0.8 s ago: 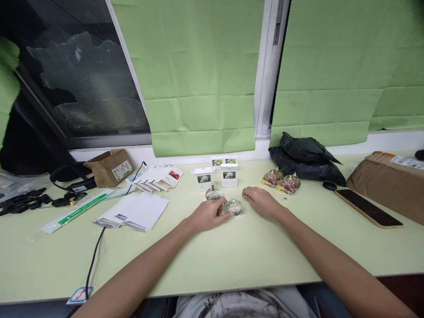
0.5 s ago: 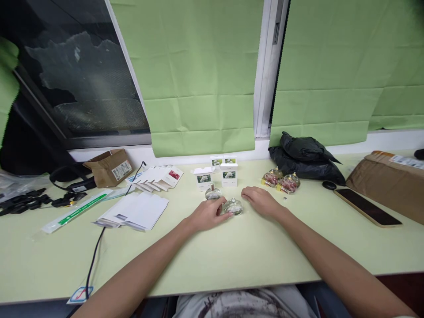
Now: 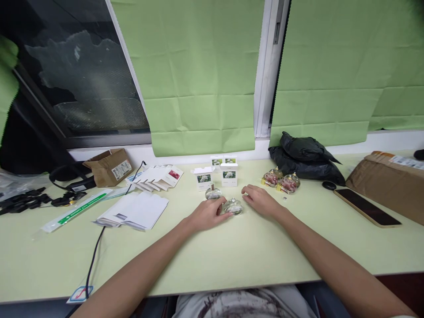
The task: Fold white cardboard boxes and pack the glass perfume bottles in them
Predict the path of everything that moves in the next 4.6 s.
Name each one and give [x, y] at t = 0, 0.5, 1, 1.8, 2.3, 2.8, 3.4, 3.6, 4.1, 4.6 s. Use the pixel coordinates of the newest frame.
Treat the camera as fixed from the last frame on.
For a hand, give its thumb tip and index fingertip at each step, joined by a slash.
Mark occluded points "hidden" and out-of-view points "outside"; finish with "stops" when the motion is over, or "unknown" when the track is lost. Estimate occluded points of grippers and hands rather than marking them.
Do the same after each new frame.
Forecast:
small silver perfume cap: [245, 194] [246, 195] [246, 194] [233, 194] [233, 196] [254, 192] [255, 193] [255, 193] hidden hidden
tiny metal spray nozzle: [285, 198] [285, 198] [285, 198] [285, 198] [285, 198] hidden hidden hidden [232, 197] [231, 198]
right hand: [245, 195]/[242, 196] [246, 197]/[240, 193] [245, 199]/[242, 193] [236, 196]/[230, 190] [236, 199]/[230, 194] [255, 194]/[253, 192] [283, 195]/[284, 194] [277, 197]/[277, 197] [238, 197]/[232, 196] [237, 200]/[233, 199]

